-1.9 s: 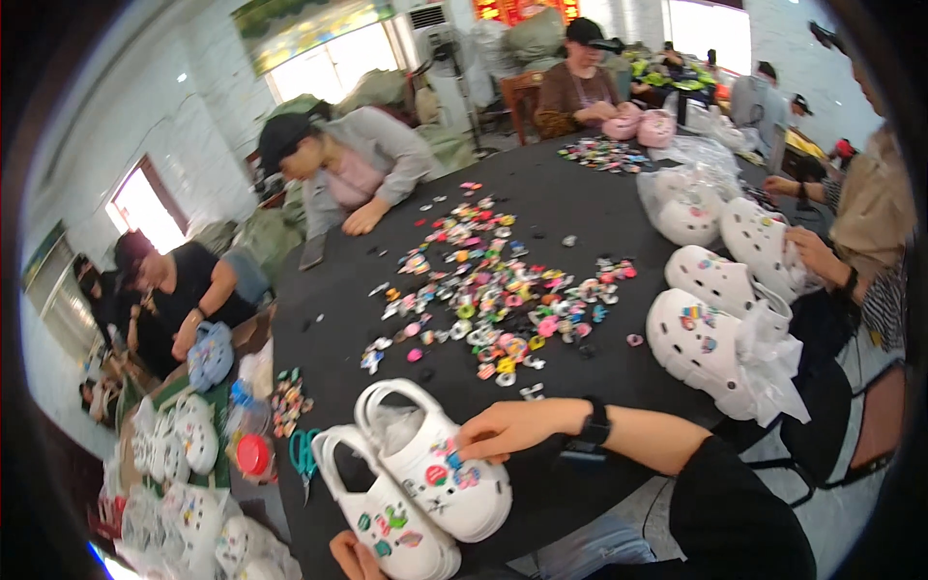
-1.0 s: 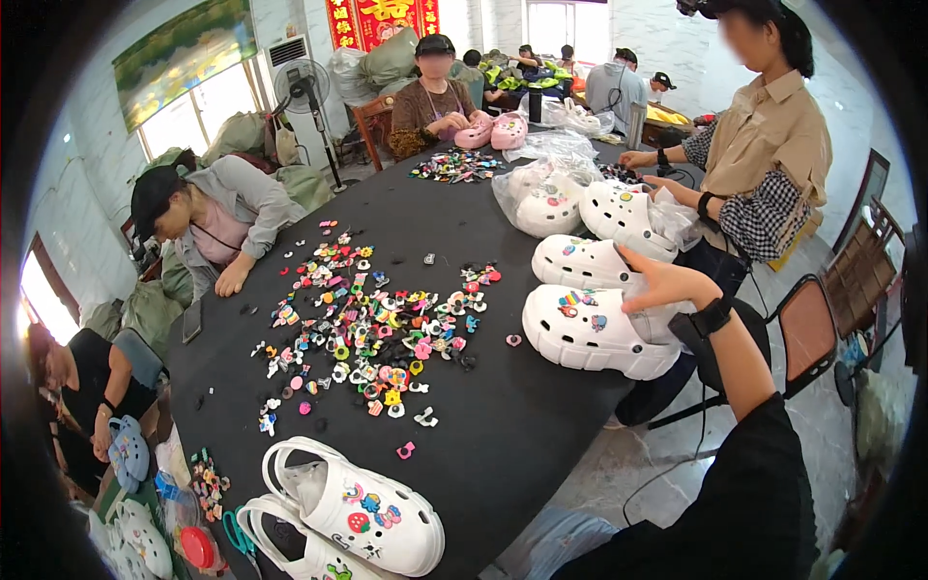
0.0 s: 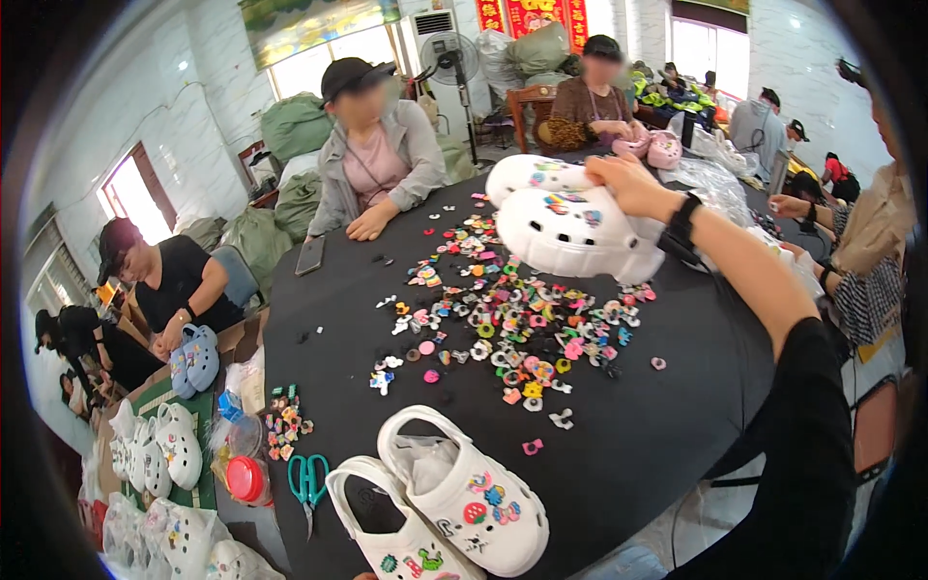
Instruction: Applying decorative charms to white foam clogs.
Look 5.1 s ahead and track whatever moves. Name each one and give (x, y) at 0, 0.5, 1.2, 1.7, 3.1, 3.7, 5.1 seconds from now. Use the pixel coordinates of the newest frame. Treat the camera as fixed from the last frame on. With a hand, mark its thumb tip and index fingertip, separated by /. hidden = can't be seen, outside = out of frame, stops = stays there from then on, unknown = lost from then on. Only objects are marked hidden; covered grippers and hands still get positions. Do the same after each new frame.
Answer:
pair of white platform clogs: (568, 217) (490, 216) (427, 206) stops
small pastel charm: (478, 483) (478, 483) (478, 483) (478, 483) (497, 458) (494, 446) hidden
left hand: outside/(375, 579) outside outside (365, 576)/(354, 553) (387, 570)/(377, 553) (385, 572)/(374, 554) (400, 576)/(368, 555)
right hand: (598, 192)/(596, 182) (505, 193)/(505, 190) (524, 371)/(508, 364) (525, 463)/(548, 480) (492, 482)/(522, 455) (493, 456)/(503, 453) (550, 301)/(537, 304)

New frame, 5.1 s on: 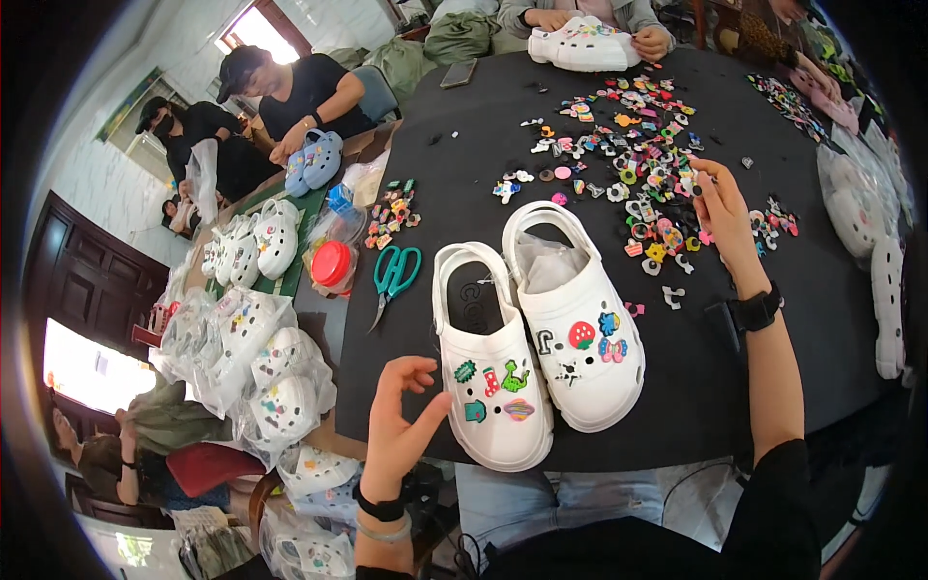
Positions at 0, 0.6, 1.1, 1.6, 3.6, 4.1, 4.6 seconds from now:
blue splash charm: (609, 323) (609, 323) (609, 323) (609, 323) (609, 323) (623, 325) (635, 327)
green spiky round charm: (465, 371) (479, 358) (447, 351) (580, 447) hidden hidden hidden
left hand: (443, 394)/(421, 361) (479, 373)/(463, 368) (434, 351)/(435, 362) (544, 444)/(528, 439) (500, 420)/(465, 377) (533, 534)/(542, 486) (574, 443)/(590, 400)
right hand: (702, 171)/(688, 170) (639, 246)/(621, 236) (580, 334)/(567, 322) (563, 469)/(557, 439) (594, 342)/(606, 325) (593, 326)/(604, 317) (589, 330)/(604, 324)

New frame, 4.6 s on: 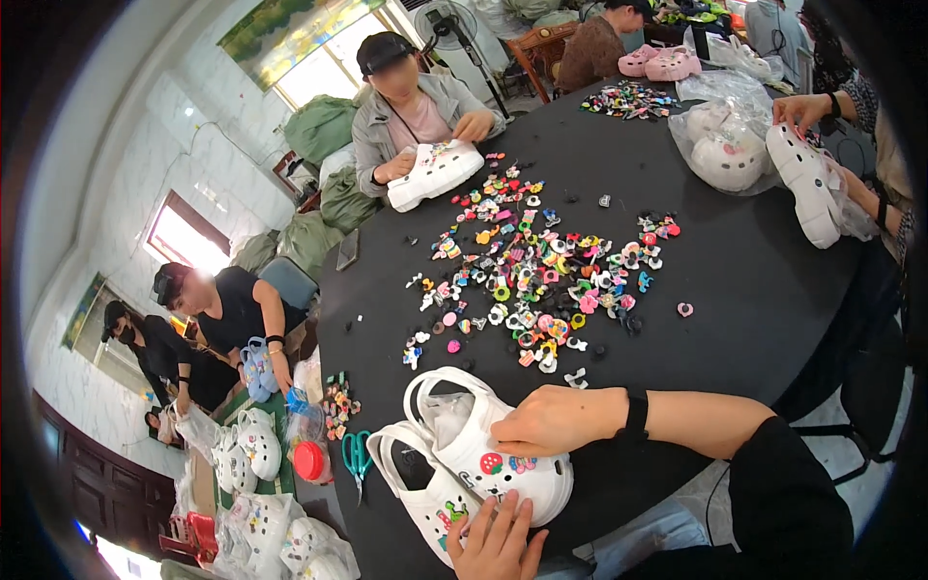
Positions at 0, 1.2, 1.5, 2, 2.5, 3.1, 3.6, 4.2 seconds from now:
blue splash charm: (508, 448) (505, 405) (542, 281) hidden hidden hidden hidden hidden
left hand: (539, 534)/(527, 501) (536, 535)/(525, 505) (535, 532)/(522, 501) (535, 533)/(523, 502) (533, 532)/(522, 504) (412, 550)/(364, 541) (543, 530)/(531, 502) (531, 530)/(529, 519)
right hand: (502, 450)/(517, 438) (501, 399)/(517, 424) (553, 275)/(542, 298) (502, 394)/(499, 393) (525, 491)/(535, 450) (529, 463)/(526, 451) (513, 462)/(521, 457) (519, 467)/(536, 442)

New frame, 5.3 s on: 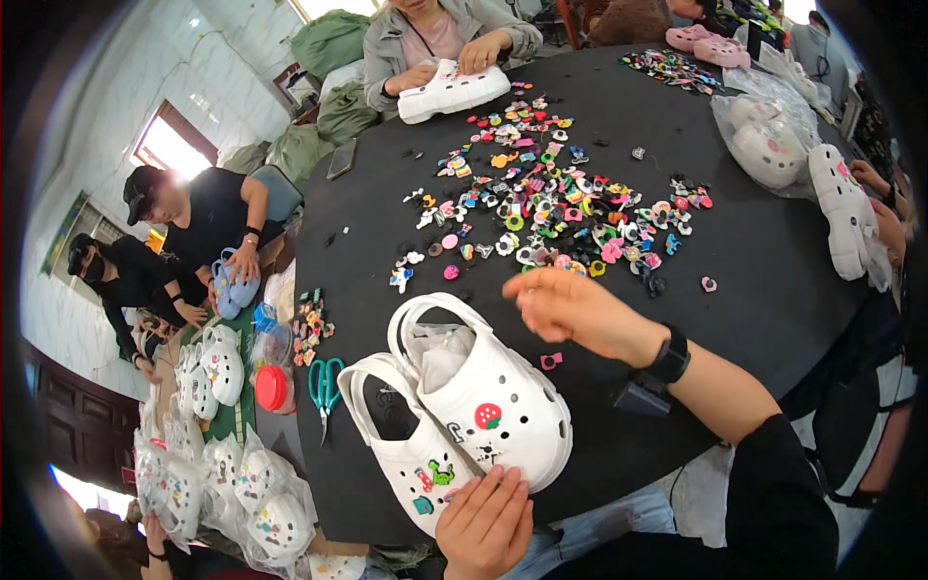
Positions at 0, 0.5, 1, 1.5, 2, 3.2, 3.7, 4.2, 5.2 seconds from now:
red strawberry charm: (487, 416) (489, 416) (475, 410) (510, 350) hidden hidden hidden hidden hidden
black and white star charm: (489, 451) (489, 451) (489, 451) (489, 451) (489, 451) hidden (478, 451) (476, 453) (509, 315)
left hand: (524, 501)/(524, 487) (524, 501)/(524, 489) (525, 501)/(525, 488) (523, 502)/(524, 491) (523, 502)/(525, 489) (487, 519)/(485, 508) (517, 503)/(518, 495) (509, 508)/(512, 502) (516, 502)/(517, 492)
right hand: (523, 298)/(507, 297) (504, 443)/(497, 421) (481, 424)/(485, 405) (508, 333)/(497, 328) (572, 224)/(541, 223) (491, 464)/(473, 444) (481, 460)/(467, 446) (475, 474)/(469, 437) (517, 301)/(497, 308)

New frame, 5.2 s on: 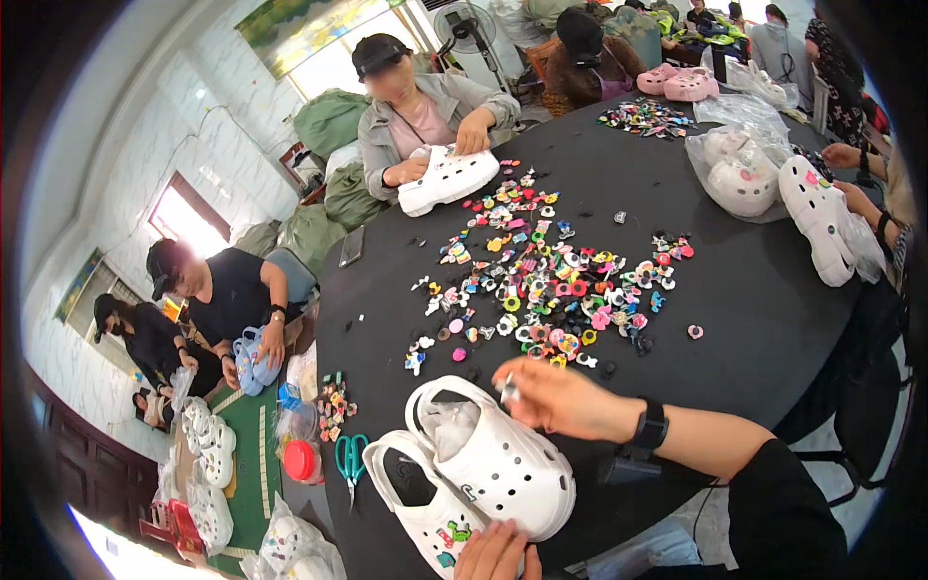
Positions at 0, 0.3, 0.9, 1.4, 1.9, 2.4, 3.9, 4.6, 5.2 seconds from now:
white clog with paper stuffing: (492, 458) (492, 458) (492, 458) (492, 458) (492, 458) (492, 458) (510, 458) (528, 463) (539, 530)
left hand: (528, 548)/(526, 539) (526, 538)/(517, 523) (499, 543)/(435, 512) (501, 542)/(438, 511) (496, 534)/(438, 506) (498, 528)/(440, 499) (534, 538)/(507, 512) (531, 494)/(505, 501) (520, 547)/(512, 543)
right hand: (514, 376)/(497, 383) (570, 276)/(551, 297) (492, 512)/(466, 488) (477, 499)/(468, 480) (471, 480)/(461, 472) (465, 463)/(471, 455) (539, 489)/(528, 472) (525, 480)/(519, 455) (529, 548)/(536, 521)

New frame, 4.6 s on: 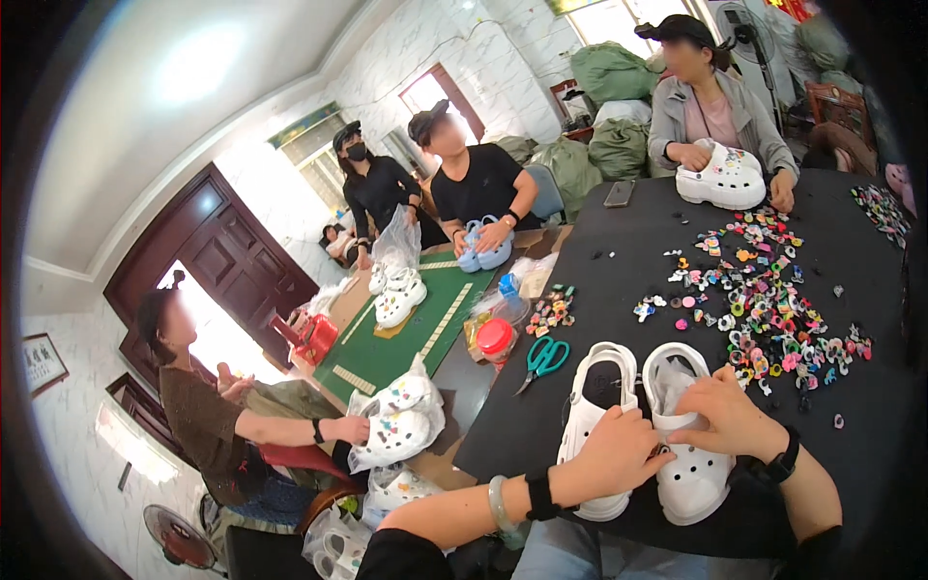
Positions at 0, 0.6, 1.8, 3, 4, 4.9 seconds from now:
white clog with paper stuffing: (687, 432) (668, 480) (692, 465) (694, 402) stops
teal charm: (579, 452) (579, 452) (579, 452) (579, 452) (579, 452) (563, 426)
left hand: (669, 460)/(646, 455) (635, 493)/(630, 488) (648, 458)/(652, 466) (636, 504)/(638, 462) (588, 470)/(569, 434) (557, 431)/(563, 431)
right hand: (674, 445)/(685, 422) (647, 493)/(670, 473) (676, 458)/(692, 440) (664, 499)/(643, 488) (658, 484)/(655, 453) (635, 517)/(612, 484)

